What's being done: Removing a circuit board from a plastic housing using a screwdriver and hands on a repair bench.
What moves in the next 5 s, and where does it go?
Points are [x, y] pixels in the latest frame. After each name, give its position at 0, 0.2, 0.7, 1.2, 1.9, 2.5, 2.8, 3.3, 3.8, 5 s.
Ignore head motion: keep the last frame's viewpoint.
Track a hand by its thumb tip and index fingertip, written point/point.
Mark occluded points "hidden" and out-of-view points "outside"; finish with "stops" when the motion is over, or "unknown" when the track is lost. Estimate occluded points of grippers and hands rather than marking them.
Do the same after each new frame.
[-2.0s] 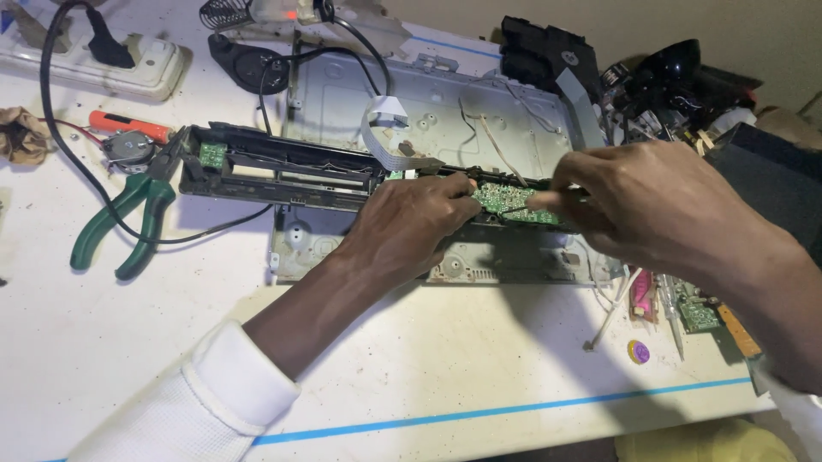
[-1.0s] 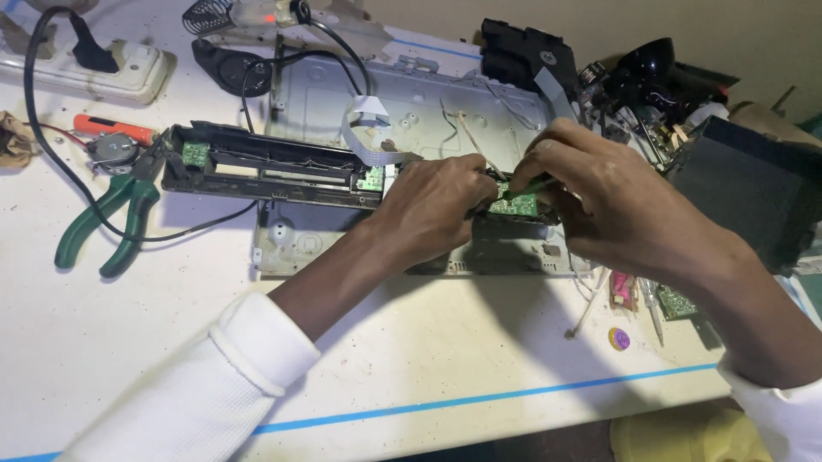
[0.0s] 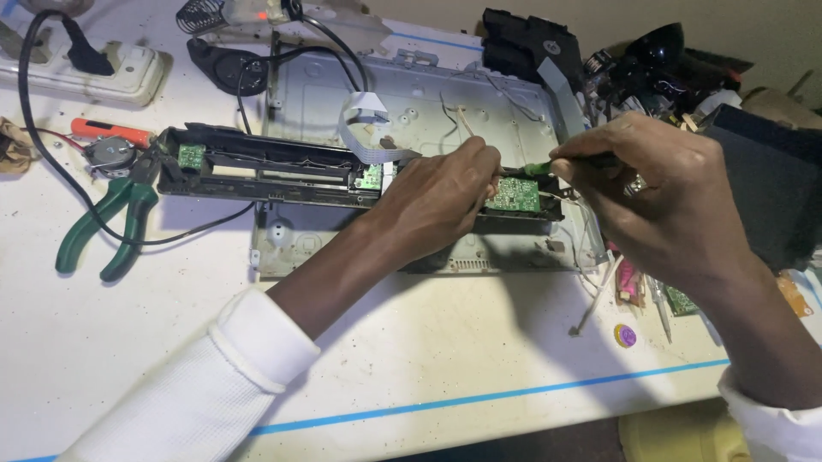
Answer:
green-handled screwdriver: [545, 168] [545, 158] [507, 182] [501, 183] [487, 174] [496, 169] [506, 162] [498, 171] [522, 157] [524, 155]
long black plastic housing: [357, 178] [344, 181] [344, 181] [354, 184] [353, 183] [351, 182] [353, 183] [356, 182] [357, 184] [298, 172]
left hand: [475, 182]/[483, 181] [451, 143]/[443, 152] [373, 112]/[399, 129] [370, 210]/[354, 169] [356, 214]/[353, 169] [354, 218]/[349, 171] [351, 217]/[347, 177] [347, 217]/[342, 183] [363, 223]/[360, 168] [379, 150]/[415, 199]
right hand: [559, 175]/[564, 160] [554, 165]/[570, 153] [527, 182]/[533, 179] [517, 184]/[524, 178] [499, 170]/[498, 172] [534, 199]/[490, 180] [556, 177]/[490, 174] [515, 151]/[501, 155] [545, 165]/[521, 156] [455, 195]/[472, 183]

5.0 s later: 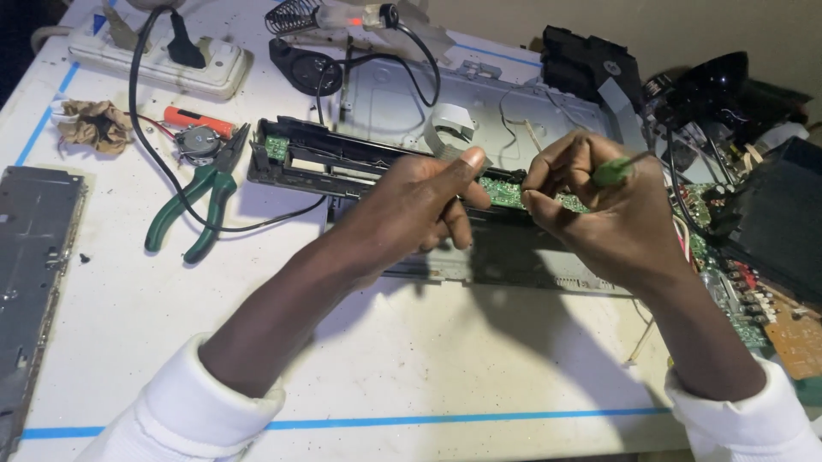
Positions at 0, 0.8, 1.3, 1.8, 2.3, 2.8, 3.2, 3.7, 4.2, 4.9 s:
green-handled screwdriver: [613, 172] [479, 173] [476, 172] [467, 166] [444, 167] [452, 156] [461, 146] [447, 162] [461, 162] [477, 159]
long black plastic housing: [385, 172] [418, 187] [423, 187] [423, 187] [417, 189] [420, 191] [420, 189] [424, 189] [424, 189] [413, 185]
left hand: [475, 157]/[492, 207] [413, 209]/[422, 179] [416, 222]/[417, 177] [400, 218]/[412, 181] [396, 219]/[387, 203] [371, 207]/[418, 163] [420, 217]/[427, 182] [379, 208]/[428, 179] [418, 200]/[424, 190] [396, 103]/[396, 113]
right hand: [531, 206]/[554, 196] [502, 192]/[493, 170] [488, 190]/[491, 176] [447, 180]/[483, 158] [453, 185]/[429, 149] [445, 163]/[457, 139] [439, 160]/[450, 126] [450, 151]/[450, 151] [479, 168]/[450, 158] [493, 156]/[490, 147]

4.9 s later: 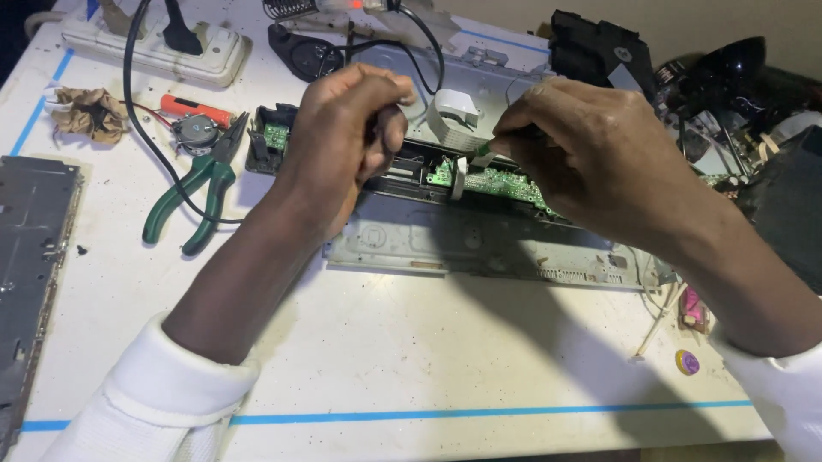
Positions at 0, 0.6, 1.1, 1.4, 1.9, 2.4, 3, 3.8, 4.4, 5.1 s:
green-handled screwdriver: [488, 148] [481, 147] [477, 147] [481, 139] [484, 132] [508, 108] [499, 130] [507, 120] [519, 115] [572, 157]
long black plastic housing: [421, 175] [431, 180] [433, 180] [434, 179] [438, 180] [454, 176] [459, 164] [452, 170] [458, 173] [472, 174]
left hand: [404, 88]/[404, 99] [427, 173]/[435, 149] [427, 174]/[433, 155] [427, 178]/[435, 156] [427, 181]/[434, 154] [429, 169]/[442, 153] [443, 162]/[454, 143] [433, 166]/[457, 152] [441, 166]/[455, 153] [457, 163]/[467, 152]
right hand: [505, 144]/[502, 134] [515, 137]/[501, 129] [508, 135]/[493, 127] [480, 125]/[530, 129] [480, 104]/[527, 114] [542, 133]/[503, 124] [513, 108]/[517, 102] [489, 84]/[529, 98] [566, 122]/[515, 112] [576, 139]/[581, 140]

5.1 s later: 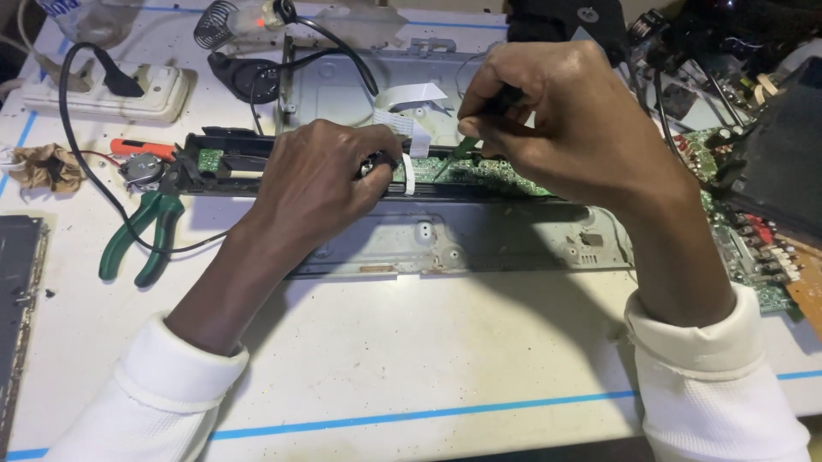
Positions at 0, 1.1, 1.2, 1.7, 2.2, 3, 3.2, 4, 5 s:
green-handled screwdriver: [467, 144] [451, 154] [449, 138] [457, 127] [445, 141] [460, 135] [449, 148] [468, 144] [456, 185]
left hand: [382, 163]/[394, 149] [384, 156]/[391, 137] [384, 157]/[391, 137] [382, 159]/[387, 138] [380, 160]/[379, 142] [382, 162]/[379, 142] [381, 162]/[382, 141] [379, 160]/[378, 152] [370, 173]/[367, 182]
right hand: [470, 124]/[471, 125] [440, 143]/[493, 142] [490, 140]/[451, 151] [519, 149]/[454, 140] [493, 154]/[433, 156] [452, 155]/[432, 139] [474, 142]/[446, 141] [437, 179]/[437, 165] [437, 176]/[432, 173]

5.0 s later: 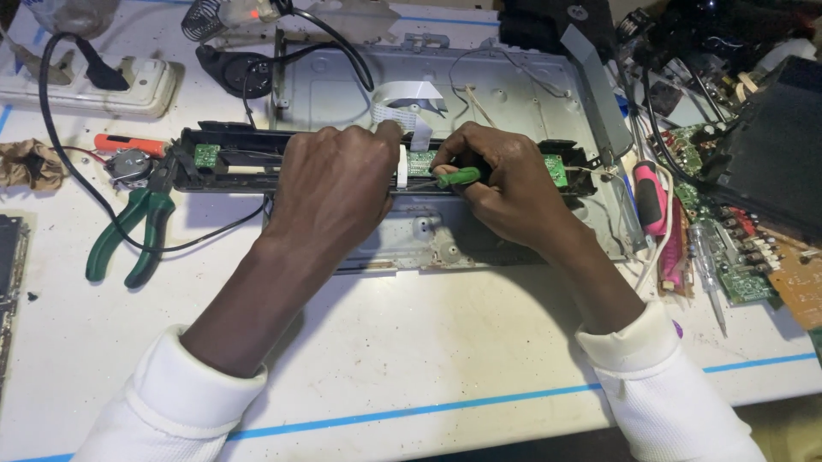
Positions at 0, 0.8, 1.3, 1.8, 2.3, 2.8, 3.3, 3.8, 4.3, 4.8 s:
green-handled screwdriver: [459, 177] [462, 177] [520, 165] [581, 120] [581, 135] [593, 168] [675, 166] [697, 170] [649, 175] [612, 183]
long green and orange circuit board: [424, 164] [424, 164] [424, 164] [424, 164] [424, 164] [476, 164] [488, 156] [489, 161] [485, 165] [487, 154]
long black plastic housing: [392, 167] [392, 166] [392, 166] [374, 164] [382, 163] [394, 168] [400, 167] stops
left hand: [370, 166]/[368, 175] [390, 129]/[383, 126] [383, 131]/[428, 145] [350, 130]/[351, 137] [353, 165]/[368, 153] [378, 179]/[373, 164] [383, 177]/[377, 159] [377, 183]/[381, 152] [377, 185]/[382, 161] [385, 165]/[381, 154]
right hand: [440, 168]/[435, 165] [439, 168]/[440, 169] [464, 144]/[469, 141] [550, 104]/[561, 151] [579, 133]/[601, 150] [569, 163]/[587, 178] [630, 153]/[626, 169] [617, 164]/[634, 169] [591, 171]/[603, 176] [565, 183]/[582, 160]

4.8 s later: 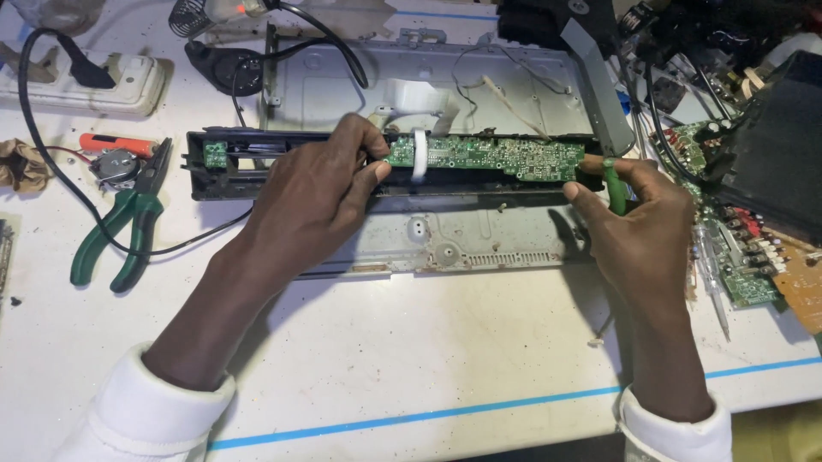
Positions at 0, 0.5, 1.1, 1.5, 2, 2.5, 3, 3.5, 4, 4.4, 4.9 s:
green-handled screwdriver: [615, 185] [662, 168] [666, 96] [670, 106] [673, 106] [664, 109] [665, 121] [674, 130] [681, 130] [709, 127] [665, 116]
long green and orange circuit board: [485, 157] [504, 158] [512, 100] [534, 125] [546, 131] [538, 142] [529, 132] [535, 132] [530, 120] [566, 89] [488, 112]
left hand: [382, 167]/[378, 155] [387, 177]/[384, 172] [373, 123]/[365, 141] [363, 119]/[355, 143] [369, 118]/[366, 122] [412, 177]/[390, 140] [408, 164]/[384, 133] [409, 160]/[384, 129] [402, 146]/[378, 126] [383, 118]/[359, 105] [378, 102]/[367, 100]
right hand: [567, 184]/[585, 160] [595, 186]/[621, 145] [620, 94]/[619, 93] [626, 109]/[623, 127] [629, 109]/[633, 134] [621, 109]/[622, 135] [627, 141]/[622, 128] [607, 152]/[624, 141] [626, 139]/[637, 122] [651, 121]/[641, 106] [626, 109]/[615, 135]

